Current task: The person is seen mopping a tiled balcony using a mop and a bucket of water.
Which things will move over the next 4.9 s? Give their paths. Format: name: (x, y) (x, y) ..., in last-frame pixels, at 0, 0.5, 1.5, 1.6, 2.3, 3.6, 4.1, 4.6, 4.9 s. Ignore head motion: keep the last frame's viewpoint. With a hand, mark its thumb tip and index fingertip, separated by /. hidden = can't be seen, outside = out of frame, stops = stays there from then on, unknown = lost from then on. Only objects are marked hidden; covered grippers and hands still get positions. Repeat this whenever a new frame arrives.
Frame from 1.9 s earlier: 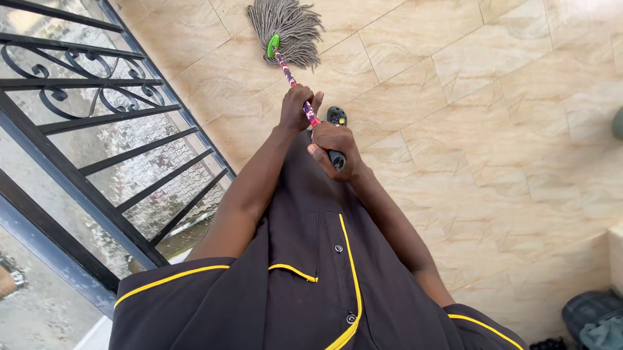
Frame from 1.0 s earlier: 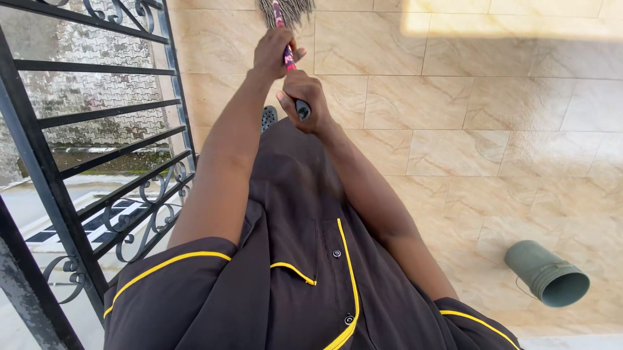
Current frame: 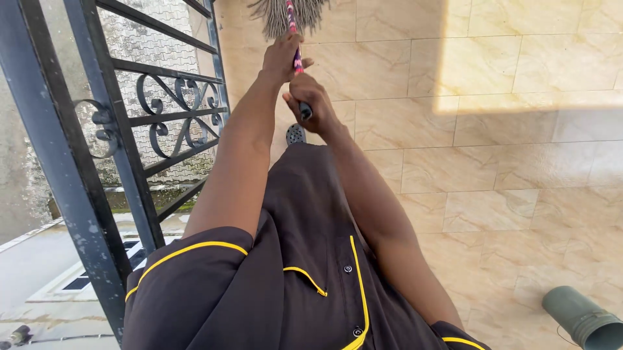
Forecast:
string mop with patterned handle: (292, 21) (278, 0) (300, 13) (302, 10) outside (230, 5) (299, 21) outside (276, 39)
left hand: (310, 64)/(300, 43) (324, 76)/(304, 81) (339, 56)/(319, 72) (340, 51)/(325, 68) (323, 25)/(304, 40) (276, 39)/(263, 55) (334, 56)/(320, 72) (299, 27)/(289, 34) (321, 76)/(304, 90)
right hand: (284, 93)/(297, 100) (292, 102)/(300, 114) (311, 90)/(330, 102) (316, 83)/(332, 95) (314, 44)/(324, 57) (271, 65)/(288, 68) (316, 86)/(341, 93) (282, 61)/(301, 66) (312, 106)/(335, 112)

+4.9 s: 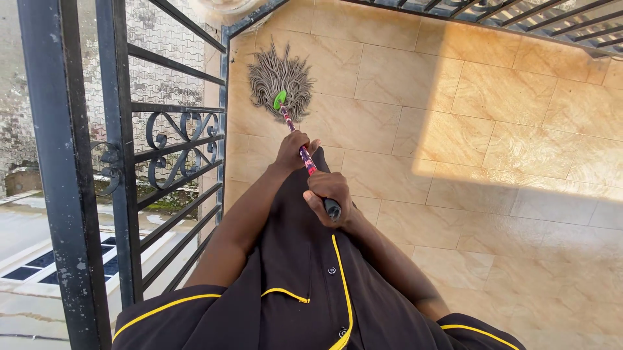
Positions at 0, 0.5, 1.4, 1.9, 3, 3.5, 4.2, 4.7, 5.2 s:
string mop with patterned handle: (287, 117) (270, 86) (261, 126) (259, 120) (225, 155) (231, 206) (291, 193) (282, 231) (246, 235)
left hand: (320, 143)/(303, 150) (294, 112)/(281, 117) (293, 132)/(284, 145) (298, 135)/(282, 146) (268, 164)/(253, 170) (268, 195)/(260, 207) (313, 201)/(307, 198) (310, 239)/(292, 239) (274, 226)/(262, 233)
right hand: (309, 193)/(327, 200) (277, 167)/(289, 171) (289, 201)/(307, 203) (294, 206)/(310, 208) (245, 244)/(262, 245) (244, 286)/(266, 283) (272, 285)/(284, 296) (274, 329)/(286, 331) (259, 320)/(274, 319)

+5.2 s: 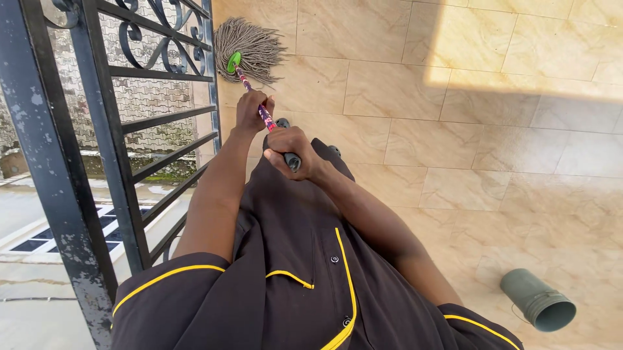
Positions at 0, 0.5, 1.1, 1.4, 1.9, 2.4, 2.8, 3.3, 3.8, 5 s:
string mop with patterned handle: (243, 80) (364, 117) (362, 146) (295, 147) (279, 169) (353, 193) (312, 192) (265, 197) (376, 208) (277, 226)
left hand: (277, 98)/(264, 109) (371, 134)/(363, 134) (364, 157)/(351, 162) (307, 153)/(299, 154) (301, 166)/(293, 172) (355, 200)/(344, 197) (321, 192)/(307, 194) (286, 190)/(280, 197) (376, 208)/(369, 205) (299, 211)/(291, 216)
right hand: (268, 153)/(288, 153) (365, 202)/(382, 212) (370, 235)/(380, 240) (307, 235)/(323, 237) (288, 260)/(305, 261) (315, 266)/(328, 276) (290, 280)/(311, 281) (294, 286)/(311, 283) (361, 294)/(375, 302) (320, 306)/(334, 301)

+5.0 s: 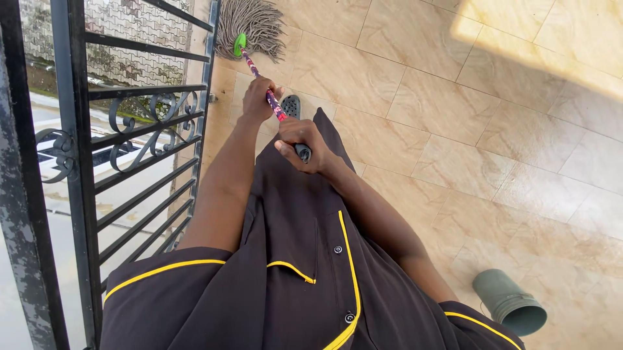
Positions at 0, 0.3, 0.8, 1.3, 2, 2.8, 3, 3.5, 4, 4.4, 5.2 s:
string mop with patterned handle: (250, 63) (311, 84) (368, 111) (252, 94) (203, 95) (295, 161) (353, 174) (376, 215) (319, 207) (274, 198) (311, 227)
left hand: (283, 89)/(273, 93) (336, 109)/(329, 108) (370, 139)/(353, 137) (281, 126)/(269, 124) (248, 113)/(231, 115) (319, 172)/(303, 175) (350, 194)/(345, 186) (382, 227)/(362, 221) (334, 202)/(321, 204) (293, 180)/(282, 187) (335, 227)/(322, 226)
right hand: (279, 146)/(299, 147) (325, 178)/(345, 185) (327, 190)/(346, 201) (249, 197)/(269, 200) (206, 174)/(220, 181) (280, 254)/(294, 262) (309, 252)/(320, 263) (361, 291)/(368, 300) (331, 278)/(340, 281) (290, 258)/(305, 257) (312, 305)/(324, 310)

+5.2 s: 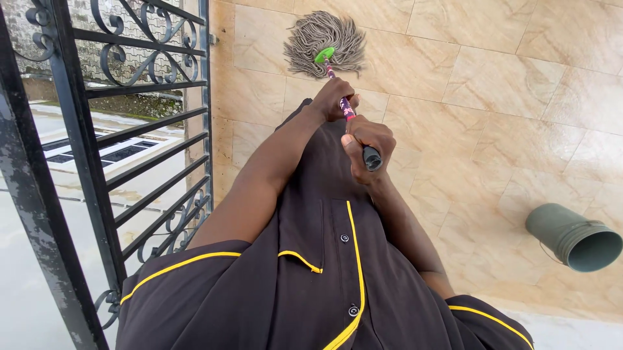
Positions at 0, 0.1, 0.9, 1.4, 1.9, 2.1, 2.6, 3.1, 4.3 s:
string mop with patterned handle: (330, 71) (300, 67) (221, 84) (195, 83) (276, 93) (341, 88) (442, 109) (408, 139) (530, 149)
left hand: (359, 98)/(343, 104) (337, 98)/(321, 103) (262, 109)/(248, 119) (235, 104)/(226, 111) (303, 107)/(294, 114) (353, 111)/(345, 105) (431, 135)/(416, 128) (406, 153)/(390, 154) (470, 169)/(469, 157)
right hand: (343, 139)/(359, 149) (325, 140)/(340, 150) (217, 171)/(239, 175) (202, 164)/(224, 163) (282, 181)/(300, 187) (327, 179)/(342, 187) (423, 185)/(431, 197) (446, 214)/(446, 220) (489, 188)/(484, 204)

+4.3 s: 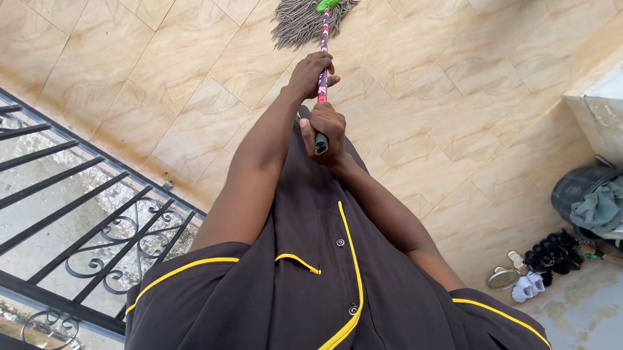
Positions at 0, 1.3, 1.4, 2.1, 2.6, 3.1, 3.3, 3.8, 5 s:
string mop with patterned handle: (325, 31) (417, 54) (435, 32) (476, 45) (396, 97) (497, 36) (517, 13) (510, 29) (262, 209)
left hand: (340, 79)/(330, 73) (415, 74)/(407, 76) (420, 59)/(415, 57) (459, 80)/(437, 88) (401, 102)/(387, 115) (481, 61)/(465, 68) (484, 54)/(472, 51) (491, 64)/(465, 73) (296, 177)/(295, 189)
right hand: (304, 121)/(319, 133) (464, 123)/(477, 134) (478, 103)/(491, 115) (532, 122)/(536, 134) (487, 115)/(489, 122) (534, 106)/(552, 117) (533, 86)/(546, 99) (569, 97)/(571, 114) (329, 237)/(345, 230)

